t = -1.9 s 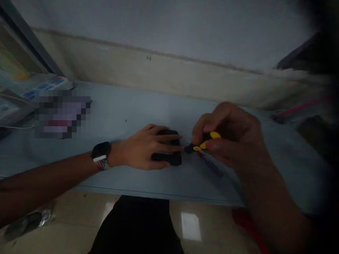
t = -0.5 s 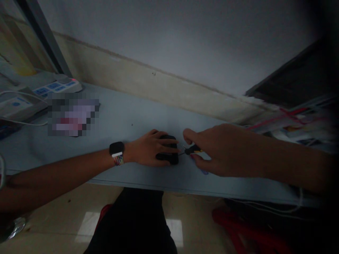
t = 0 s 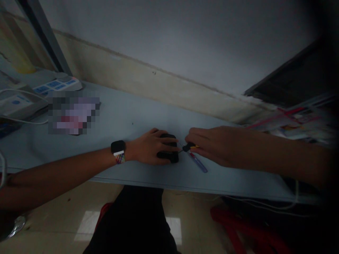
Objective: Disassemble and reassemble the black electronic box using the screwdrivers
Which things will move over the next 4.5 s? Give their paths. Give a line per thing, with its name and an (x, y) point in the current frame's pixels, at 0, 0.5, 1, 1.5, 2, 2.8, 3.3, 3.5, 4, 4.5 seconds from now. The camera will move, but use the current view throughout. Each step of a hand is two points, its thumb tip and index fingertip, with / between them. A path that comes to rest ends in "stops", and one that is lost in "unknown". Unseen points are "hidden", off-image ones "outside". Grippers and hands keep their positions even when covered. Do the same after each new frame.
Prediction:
black and yellow screwdriver: (189, 147) (190, 148) (200, 114) (154, 118) (163, 116) (179, 119) stops
tiny black screw: (132, 123) (132, 123) (132, 123) (132, 123) (138, 121) (160, 118) (159, 121) (159, 121) (159, 122) (157, 125)
left hand: (169, 162)/(181, 151) (168, 162)/(180, 151) (169, 162)/(180, 152) (171, 162)/(179, 158) (170, 161)/(179, 156) (161, 123)/(160, 124) (160, 122)/(160, 123) (160, 121)/(159, 124) (159, 123)/(158, 125) (156, 126)/(157, 127)
right hand: (194, 146)/(193, 150) (188, 144)/(201, 150) (197, 108)/(200, 115) (154, 115)/(155, 118) (163, 114)/(165, 117) (183, 117)/(183, 118) (182, 118)/(182, 117) (182, 118)/(182, 118) (182, 118)/(182, 118) (186, 118)/(186, 116)

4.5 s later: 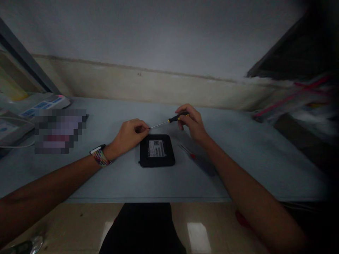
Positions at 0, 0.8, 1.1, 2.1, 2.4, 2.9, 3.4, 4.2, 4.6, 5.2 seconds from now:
black and yellow screwdriver: (173, 119) (173, 113) (174, 113) (171, 130) (168, 132) (166, 134) (162, 140) (151, 139) (152, 141) (154, 139)
left hand: (148, 130)/(149, 131) (148, 128)/(149, 128) (149, 129)/(150, 129) (155, 145)/(161, 142) (154, 145)/(160, 142) (154, 145)/(160, 142) (154, 146)/(161, 142) (156, 148)/(158, 140) (155, 149)/(156, 143) (147, 162)/(156, 156)
right hand: (178, 116)/(178, 113) (182, 109)/(181, 104) (183, 109)/(182, 104) (177, 125)/(174, 116) (173, 128)/(172, 118) (170, 131)/(168, 121) (166, 141)/(162, 128) (148, 145)/(146, 133) (149, 152)/(146, 129) (148, 148)/(157, 129)

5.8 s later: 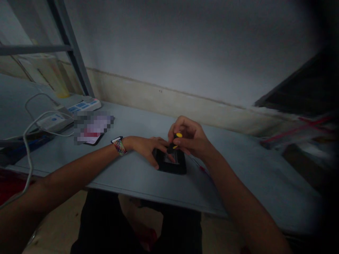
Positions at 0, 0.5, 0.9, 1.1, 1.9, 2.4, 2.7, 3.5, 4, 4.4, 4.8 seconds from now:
black and yellow screwdriver: (175, 142) (176, 147) (175, 147) (174, 145) (171, 145) (169, 146) stops
right hand: (172, 141)/(176, 132) (178, 147)/(183, 137) (177, 149)/(183, 140) (181, 142)/(175, 135) (181, 145)/(182, 140) (178, 143)/(177, 139) (179, 140)/(173, 132) (178, 143)/(172, 138) (178, 142)/(169, 134) (173, 149)/(175, 140) (179, 144)/(176, 140)

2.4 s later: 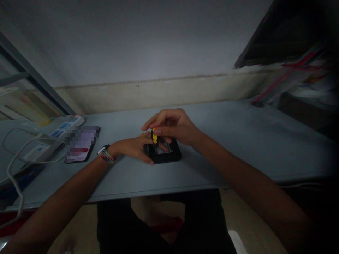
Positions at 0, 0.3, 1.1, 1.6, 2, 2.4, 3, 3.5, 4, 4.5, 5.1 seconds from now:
black and yellow screwdriver: (155, 138) (155, 138) (151, 139) (152, 139) (152, 140) (151, 139) (159, 123) (177, 116) (178, 122) (179, 122) (181, 123)
left hand: (155, 167)/(168, 151) (155, 168)/(167, 151) (156, 167)/(166, 152) (155, 166)/(166, 152) (155, 166)/(166, 152) (155, 166)/(165, 152) (153, 164)/(166, 150) (152, 155)/(165, 142) (145, 120)/(146, 119) stops
right hand: (152, 132)/(155, 129) (152, 129)/(148, 124) (150, 132)/(149, 130) (150, 132)/(144, 126) (148, 140)/(153, 131) (152, 133)/(153, 130) (158, 117)/(165, 109) (180, 115)/(187, 114) (182, 125)/(178, 115) (184, 125)/(191, 127) (199, 144)/(196, 144)

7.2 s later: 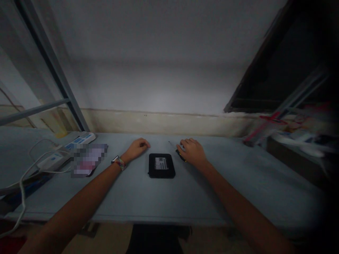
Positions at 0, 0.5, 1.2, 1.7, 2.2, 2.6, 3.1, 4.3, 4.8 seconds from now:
black and yellow screwdriver: (179, 152) (177, 150) (178, 150) (178, 141) (176, 147) (172, 149) (170, 151) (162, 147) (162, 148)
left hand: (147, 146)/(149, 147) (146, 147)/(149, 146) (151, 152)/(153, 152) (157, 162)/(161, 154) (160, 171)/(163, 160) stops
right hand: (178, 144)/(181, 146) (174, 151)/(178, 151) (180, 152)/(179, 151) (178, 142)/(184, 137) (177, 148)/(180, 134) (172, 151)/(173, 138) (171, 153)/(170, 138) (161, 144)/(164, 141) (164, 143)/(161, 140)

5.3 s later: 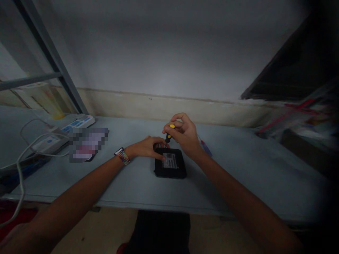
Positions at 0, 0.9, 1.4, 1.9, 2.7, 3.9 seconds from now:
right hand: (163, 127)/(172, 121) (163, 128)/(168, 124) (172, 127)/(165, 125) (162, 128)/(172, 125) (164, 131)/(173, 126) (173, 127)/(163, 124)

